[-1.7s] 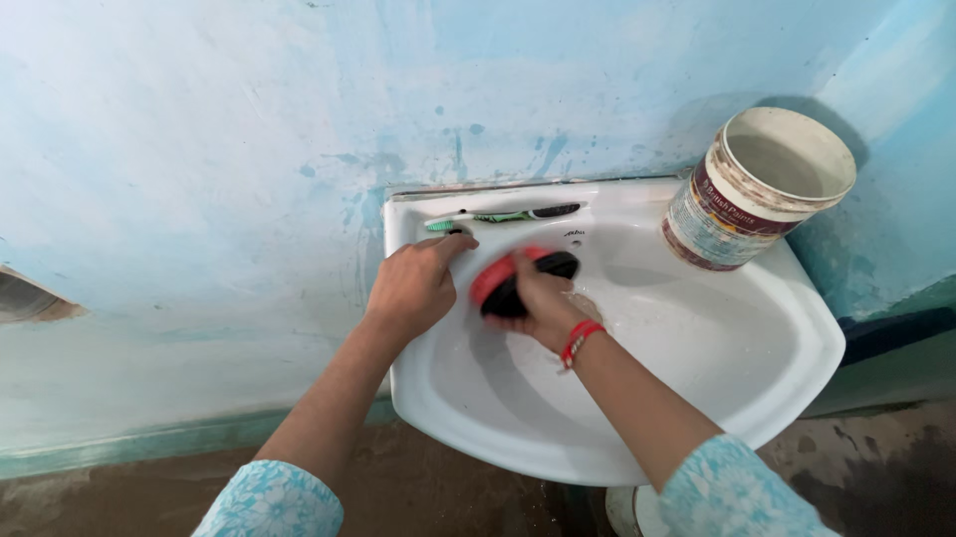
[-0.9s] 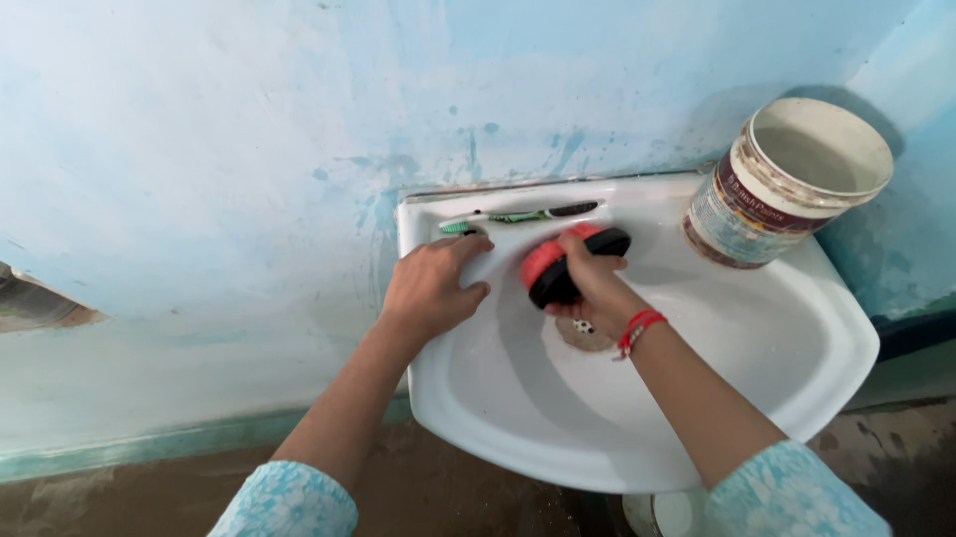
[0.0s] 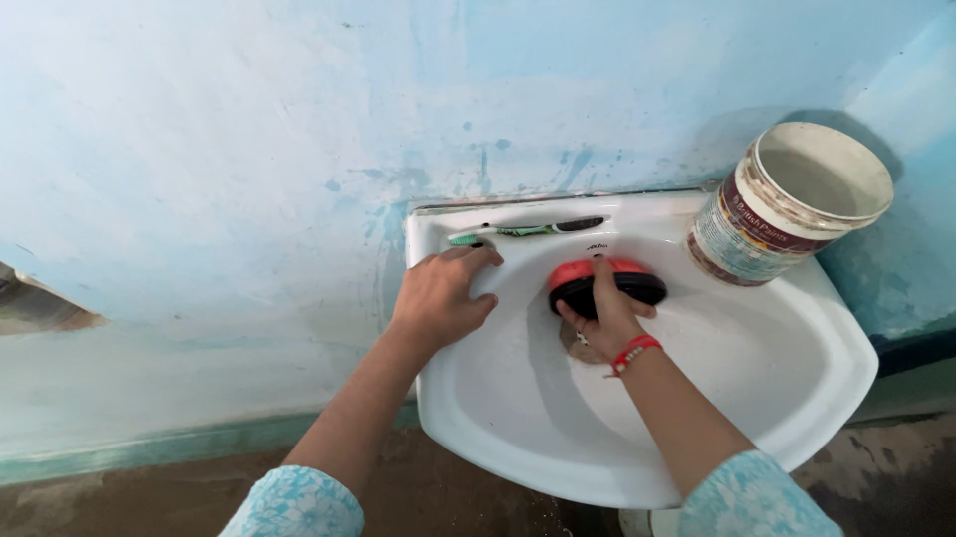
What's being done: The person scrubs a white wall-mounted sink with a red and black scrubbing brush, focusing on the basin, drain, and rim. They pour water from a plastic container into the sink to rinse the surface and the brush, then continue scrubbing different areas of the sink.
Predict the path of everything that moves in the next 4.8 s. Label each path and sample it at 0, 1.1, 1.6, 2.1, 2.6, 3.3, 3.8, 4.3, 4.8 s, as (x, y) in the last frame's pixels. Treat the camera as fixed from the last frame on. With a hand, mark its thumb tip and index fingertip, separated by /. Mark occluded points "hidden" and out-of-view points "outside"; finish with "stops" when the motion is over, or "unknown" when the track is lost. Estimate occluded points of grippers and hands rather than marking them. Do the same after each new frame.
red and black scrubbing brush: (605, 286) (662, 288) (650, 401) (721, 417) (694, 421) (729, 365) (698, 336) (665, 327) (648, 340)
left hand: (486, 304)/(492, 264) (481, 299)/(490, 264) (484, 297)/(492, 267) (496, 306)/(521, 299) (529, 409)/(536, 350) (522, 405)/(532, 351) (522, 406)/(544, 312) stops
right hand: (598, 252)/(645, 310) (656, 256)/(695, 306) (633, 432)/(611, 358) (705, 441)/(669, 385) (668, 444)/(641, 401) (711, 381)/(701, 338) (679, 363)/(671, 303) (637, 365)/(640, 293) (637, 388)/(624, 306)

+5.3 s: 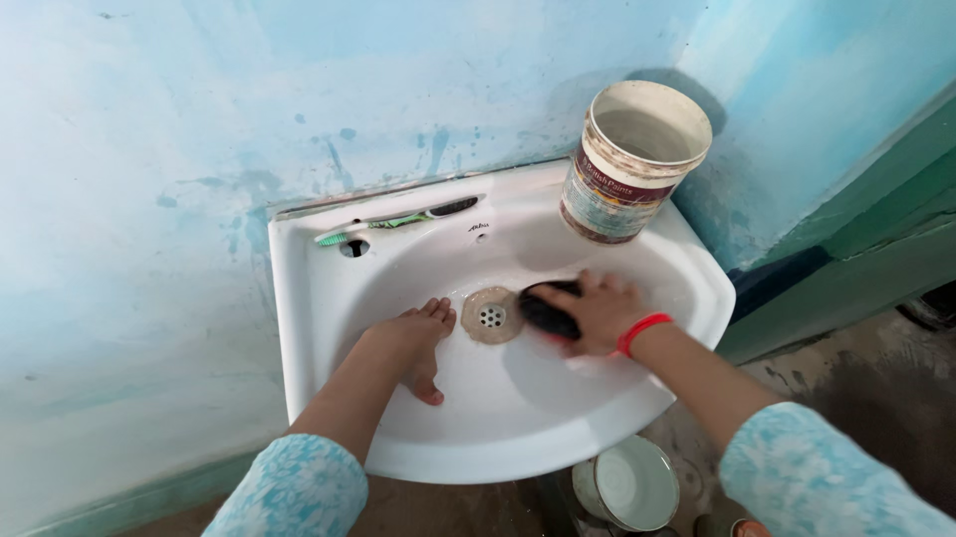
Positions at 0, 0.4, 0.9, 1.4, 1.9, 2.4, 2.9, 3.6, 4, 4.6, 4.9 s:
red and black scrubbing brush: (568, 310) (613, 294) (598, 289) (598, 390) (639, 368) (682, 349) (651, 346) (691, 333) (645, 424) (625, 420) (671, 365)
left hand: (428, 404)/(450, 309) (426, 406)/(448, 310) (428, 404)/(450, 308) (421, 398)/(446, 306) (508, 388)/(505, 354) (579, 460)/(585, 355) (520, 455)/(571, 366) (545, 459)/(580, 378) (550, 458)/(587, 369) (627, 362)/(618, 325) (634, 357)/(620, 316)
right hand: (566, 359)/(535, 290) (606, 330)/(587, 270) (594, 316)/(562, 265) (593, 420)/(578, 342) (621, 400)/(621, 325) (640, 366)/(729, 328) (619, 373)/(693, 317) (653, 361)/(733, 317) (669, 392)/(638, 368) (614, 413)/(670, 402) (683, 353)/(682, 328)

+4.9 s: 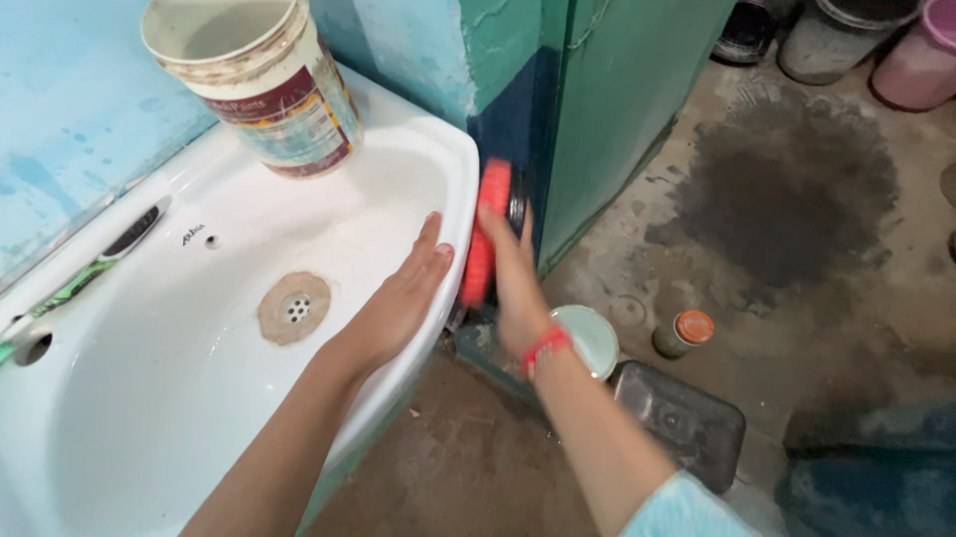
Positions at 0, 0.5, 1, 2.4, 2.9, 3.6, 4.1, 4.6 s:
red and black scrubbing brush: (494, 233) (470, 316) (492, 205) (467, 315) (459, 335) (428, 413) (378, 463) (433, 389)
left hand: (447, 246)/(433, 212) (450, 239)/(432, 207) (448, 325)/(430, 207) (471, 302)/(441, 211) (447, 245)/(433, 217) (416, 371)/(403, 328) (369, 389)/(388, 340) (363, 389)/(396, 355)
right hand: (486, 213)/(494, 189) (487, 272)/(475, 248) (492, 180)/(512, 151) (492, 283)/(457, 278) (434, 329)/(511, 282) (449, 367)/(393, 348) (362, 437)/(467, 396) (392, 394)/(493, 362)

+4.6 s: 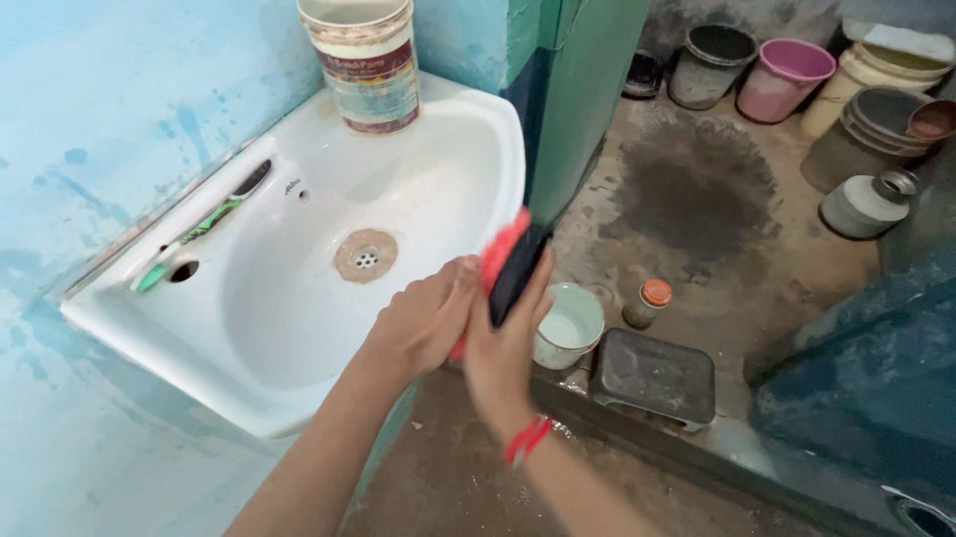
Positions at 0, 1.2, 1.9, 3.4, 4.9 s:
red and black scrubbing brush: (505, 279) (508, 194) (504, 121) (497, 154) (498, 116)
left hand: (470, 262)/(464, 270) (494, 275)/(443, 241) (492, 278)/(467, 209) (485, 252)/(472, 189) (474, 288)/(460, 218)
right hand: (476, 286)/(544, 252) (486, 224)/(509, 152) (489, 155)/(507, 86) (483, 187)/(495, 124) (494, 150)/(513, 86)

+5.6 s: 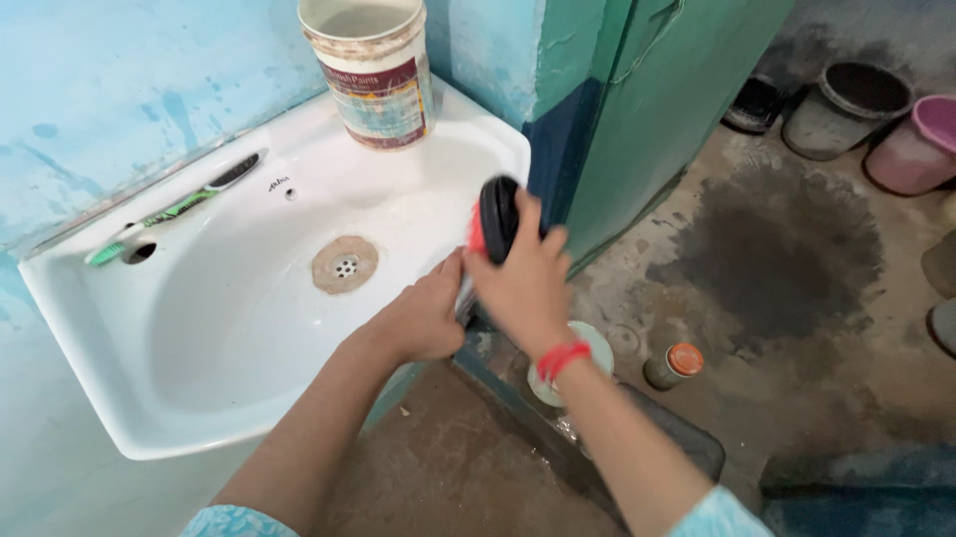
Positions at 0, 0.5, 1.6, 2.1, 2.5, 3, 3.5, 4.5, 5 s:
red and black scrubbing brush: (496, 228) (507, 192) (522, 254) (522, 243) (521, 245) (529, 237) (519, 207) (519, 218) (416, 344)
left hand: (444, 322)/(455, 247) (443, 320)/(457, 242) (451, 315)/(461, 238) (455, 316)/(461, 236) (455, 309)/(462, 230) (456, 321)/(460, 235) (466, 315)/(465, 224) (367, 405)/(370, 346) (353, 298)/(389, 309)
right hand: (474, 258)/(529, 202) (489, 218)/(548, 159) (500, 224)/(551, 200) (495, 228)/(558, 197) (486, 222)/(551, 195) (506, 201)/(561, 190) (484, 227)/(554, 161) (477, 242)/(561, 185) (338, 347)/(472, 333)

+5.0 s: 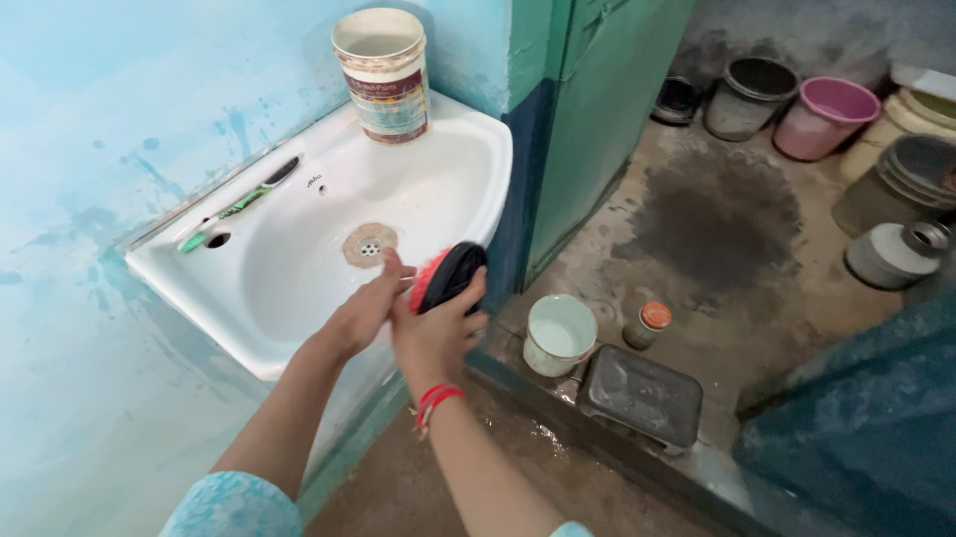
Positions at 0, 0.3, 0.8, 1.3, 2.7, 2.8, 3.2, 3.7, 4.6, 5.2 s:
red and black scrubbing brush: (447, 282) (482, 258) (500, 230) (499, 234) (514, 237) (483, 289) (480, 272) (465, 302) (495, 229) (494, 221)
left hand: (393, 254)/(414, 274) (429, 293)/(424, 282) (448, 289)/(425, 301) (419, 328)/(436, 276) (434, 316)/(442, 256) (443, 318)/(441, 255) (446, 268)/(432, 253) (451, 271)/(435, 251) (481, 216)/(458, 199) (476, 185)/(452, 178)
right hand: (388, 289)/(488, 271) (442, 265)/(527, 234) (464, 248)/(535, 211) (461, 249)/(530, 207) (489, 224)/(536, 218) (487, 254)/(510, 259) (511, 239)/(502, 242) (491, 261)/(489, 253) (510, 214)/(520, 198) (506, 188)/(490, 191)

